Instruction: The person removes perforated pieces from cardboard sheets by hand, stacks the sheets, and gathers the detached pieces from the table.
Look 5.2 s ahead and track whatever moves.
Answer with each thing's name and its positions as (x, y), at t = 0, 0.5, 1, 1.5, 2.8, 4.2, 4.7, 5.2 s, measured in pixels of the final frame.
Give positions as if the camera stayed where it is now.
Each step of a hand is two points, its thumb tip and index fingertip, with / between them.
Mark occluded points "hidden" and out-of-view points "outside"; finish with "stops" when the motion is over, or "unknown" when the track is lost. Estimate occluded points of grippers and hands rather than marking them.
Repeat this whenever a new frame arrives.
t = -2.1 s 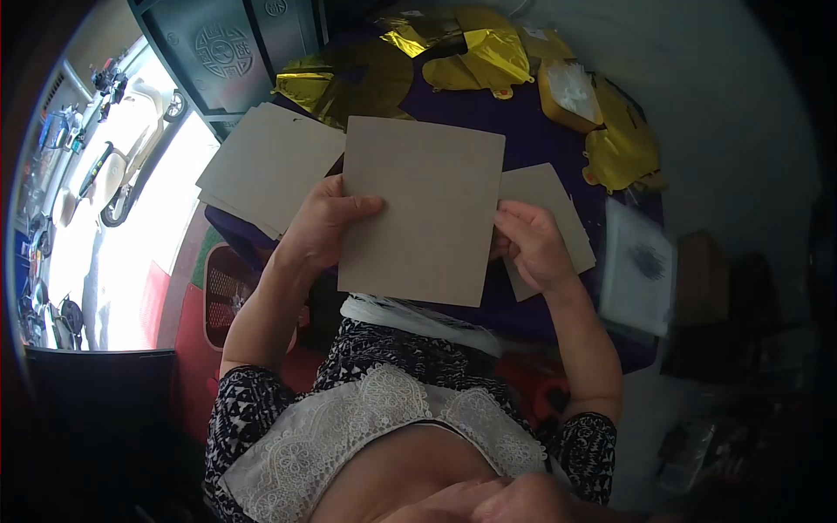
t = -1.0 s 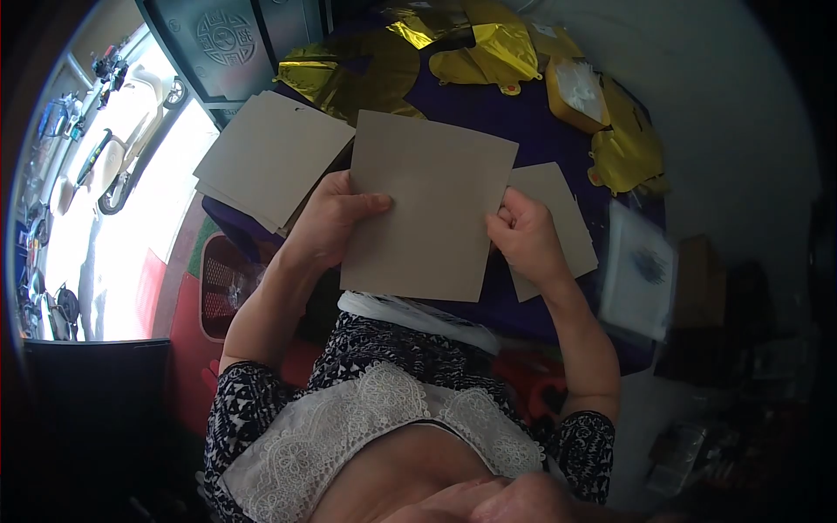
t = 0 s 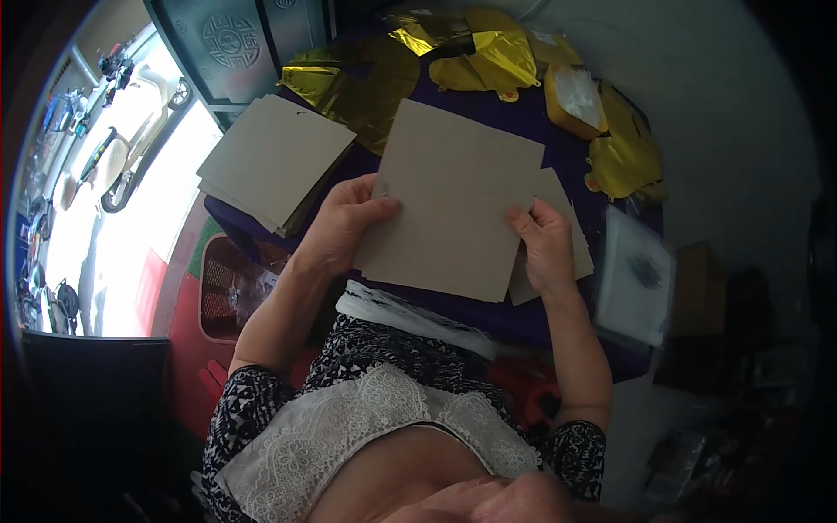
brown cardboard sheet: (452, 200) (430, 178) (545, 209) (537, 234) (537, 234) (537, 234) (537, 234) (552, 224)
brown cardboard sheet: hidden hidden (385, 150) (412, 175) (399, 187) (275, 161) stops
left hand: (398, 203)/(412, 188) (371, 180)/(382, 165) (326, 160)/(342, 148) (350, 172)/(368, 162) (335, 182)/(353, 175) (230, 180)/(230, 199) (469, 238)/(455, 249) (486, 242)/(482, 243)
right hand: (514, 206)/(503, 205) (503, 200)/(500, 208) (593, 227)/(583, 228) (535, 219)/(522, 215) (473, 166)/(449, 168) (606, 260)/(602, 240) (580, 285)/(579, 284) (577, 280)/(568, 276)

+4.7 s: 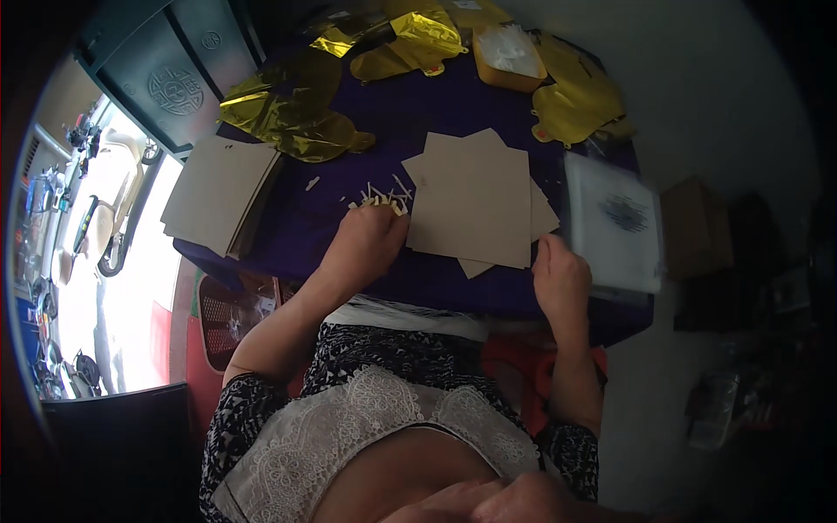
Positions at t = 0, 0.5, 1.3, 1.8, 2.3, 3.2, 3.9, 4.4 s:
brown cardboard sheet: (472, 199) (476, 182) (347, 200) (354, 199) (373, 200) (380, 207) (381, 151) (400, 199)
left hand: (401, 221)/(392, 234) (412, 219)/(412, 221) (282, 206)/(294, 213) (305, 217)/(312, 213) (321, 206)/(327, 209) (335, 197)/(337, 200) (359, 215)/(371, 199) (355, 221)/(362, 200)
right hand: (543, 244)/(543, 243) (532, 238)/(527, 237) (434, 199)/(449, 233) (434, 208)/(440, 235) (440, 216)/(451, 243) (446, 229)/(451, 245) (451, 198)/(431, 210) (480, 170)/(500, 109)

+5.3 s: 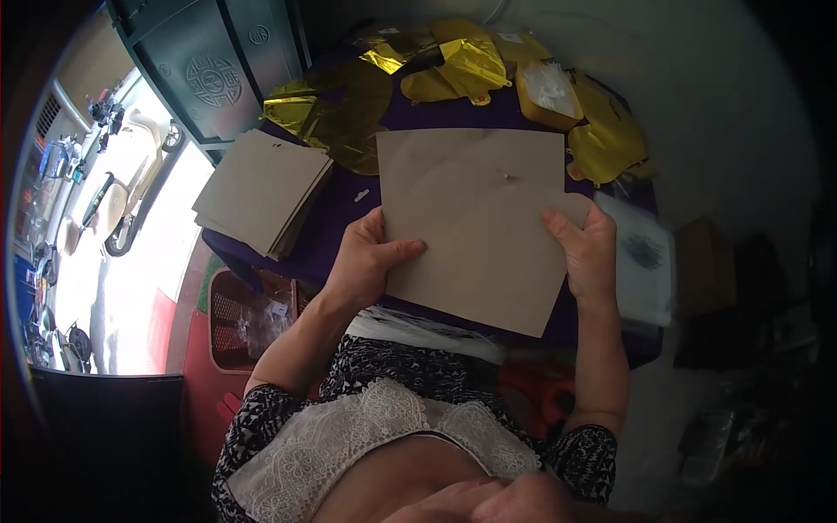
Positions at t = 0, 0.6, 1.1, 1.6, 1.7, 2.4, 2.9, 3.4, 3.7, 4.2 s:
brown cardboard sheet: (481, 251) (484, 247) (620, 161) (468, 161) (461, 163) (414, 212) (403, 209) (399, 237) (391, 243) (262, 182)
brown cardboard sheet: (468, 170) (449, 172) (416, 155) (377, 192) (377, 206) (403, 152) (420, 119) hidden hidden hidden
left hand: (424, 242)/(420, 213) (369, 195)/(406, 189) (369, 207)/(393, 187) (425, 242)/(444, 222) (423, 242)/(445, 224) (372, 235)/(379, 216) (367, 249)/(361, 228) (354, 252)/(358, 231) (339, 255)/(349, 232) (225, 201)/(233, 190)
right hand: (545, 208)/(545, 208) (560, 212)/(555, 211) (670, 218)/(663, 197) (517, 222)/(511, 204) (513, 221)/(507, 203) (490, 225)/(488, 220) (483, 219)/(486, 208) (484, 214)/(460, 210) (470, 224)/(451, 222) (443, 214)/(449, 221)

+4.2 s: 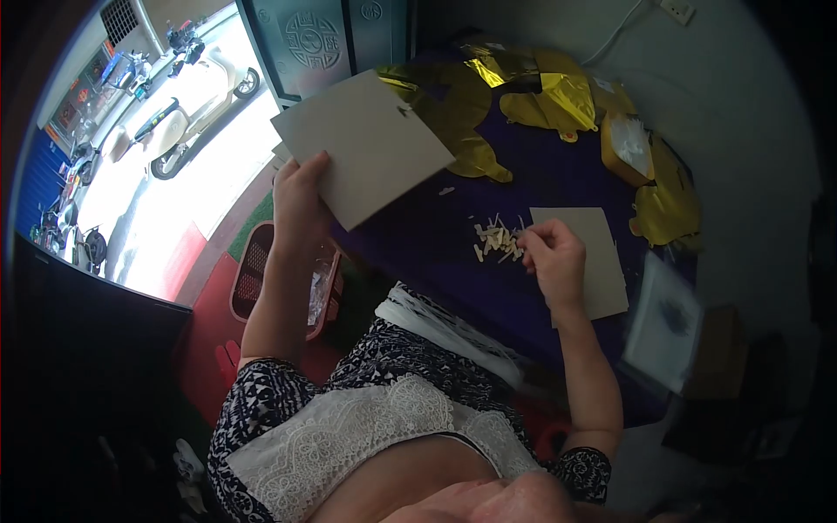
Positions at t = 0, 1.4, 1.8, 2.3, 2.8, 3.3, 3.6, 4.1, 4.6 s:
brown cardboard sheet: (364, 146) (344, 148) stops
brown cardboard sheet: (591, 261) (591, 261) (591, 261) (591, 261) (604, 251) (605, 244) (642, 234) (620, 224) (506, 180)
left hand: (323, 152)/(331, 145) (451, 192)/(444, 178) (531, 270)/(549, 255) (541, 263)/(566, 256) (556, 231)/(552, 217) (572, 251)/(573, 247) (594, 223)/(605, 216) (584, 225)/(592, 222) (468, 171)/(478, 163)
right hand: (525, 230)/(528, 238) (555, 281)/(544, 262) (615, 294)/(620, 284) (551, 306)/(583, 297) (573, 299)/(581, 303) (573, 303)/(586, 293) (674, 257)/(666, 236) (650, 248)/(640, 229) (567, 215)/(561, 221)

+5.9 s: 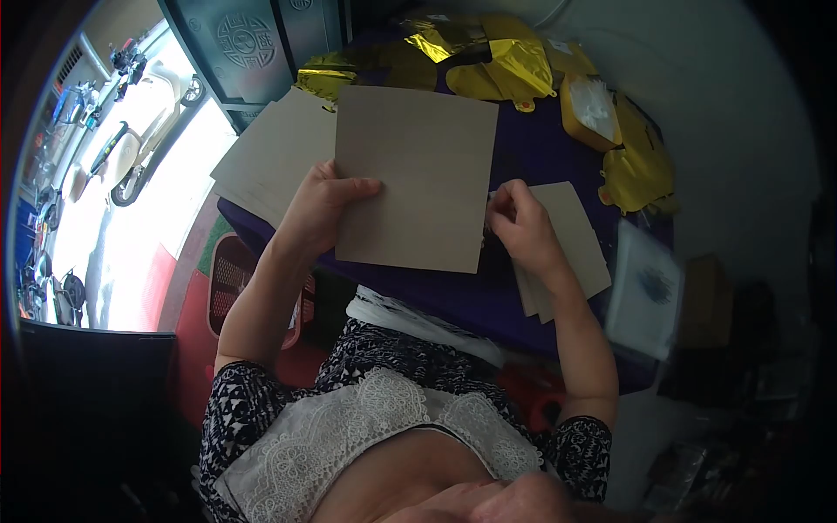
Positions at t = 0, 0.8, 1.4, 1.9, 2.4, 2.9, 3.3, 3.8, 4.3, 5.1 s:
brown cardboard sheet: (415, 179) (439, 197) (434, 204) (292, 138) (289, 153) stops
brown cardboard sheet: (573, 242) (573, 242) (573, 242) (573, 242) (573, 242) (573, 242) (573, 242) (581, 237) (623, 236) (616, 221)
left hand: (376, 182)/(386, 167) (400, 209)/(413, 196) (387, 203)/(397, 182) (260, 135)/(263, 133) (238, 169)/(241, 173) (477, 241)/(481, 232) (519, 258)/(523, 264) (549, 246)/(544, 264) (548, 225)/(542, 224) (561, 218)/(565, 209)
right hand: (491, 209)/(488, 198) (486, 213)/(475, 193) (477, 214)/(464, 199) (482, 229)/(474, 217) (588, 253)/(581, 241) (531, 283)/(563, 259) (541, 274)/(562, 266) (543, 276)/(564, 262) (642, 235)/(633, 221) (624, 224)/(609, 213)

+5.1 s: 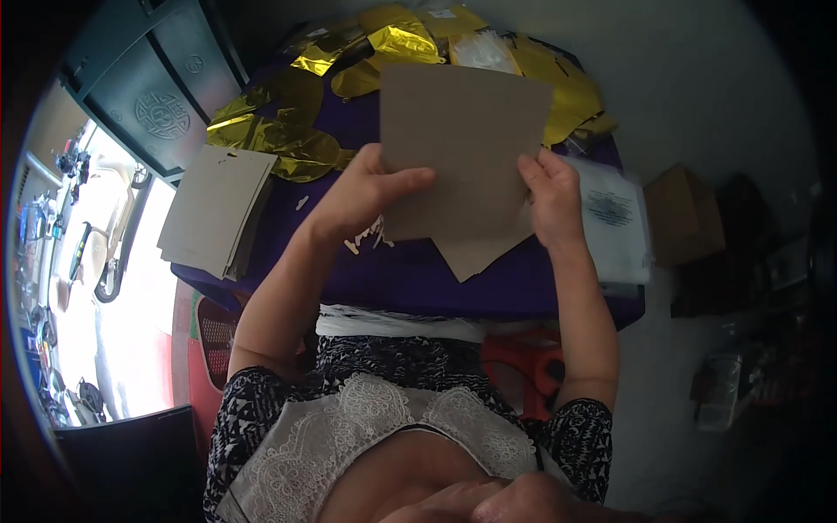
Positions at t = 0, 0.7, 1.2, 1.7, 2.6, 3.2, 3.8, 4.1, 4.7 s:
brown cardboard sheet: (464, 153) (314, 200) (316, 203) (301, 190) (318, 199) (312, 208) (304, 202) (287, 197) (280, 202)
left hand: (433, 175)/(442, 164) (296, 202)/(309, 183) (299, 206)/(314, 190) (279, 206)/(288, 188) (301, 211)/(312, 197) (298, 213)/(311, 197) (290, 215)/(298, 190) (275, 208)/(282, 190) (262, 209)/(272, 196)
right hand: (521, 156)/(503, 150) (407, 177)/(413, 182) (396, 165)/(407, 173) (403, 164)/(409, 162) (396, 197)/(380, 193) (400, 173)/(380, 174) (373, 185)/(358, 175) (373, 201)/(367, 197) (372, 179)/(375, 189)

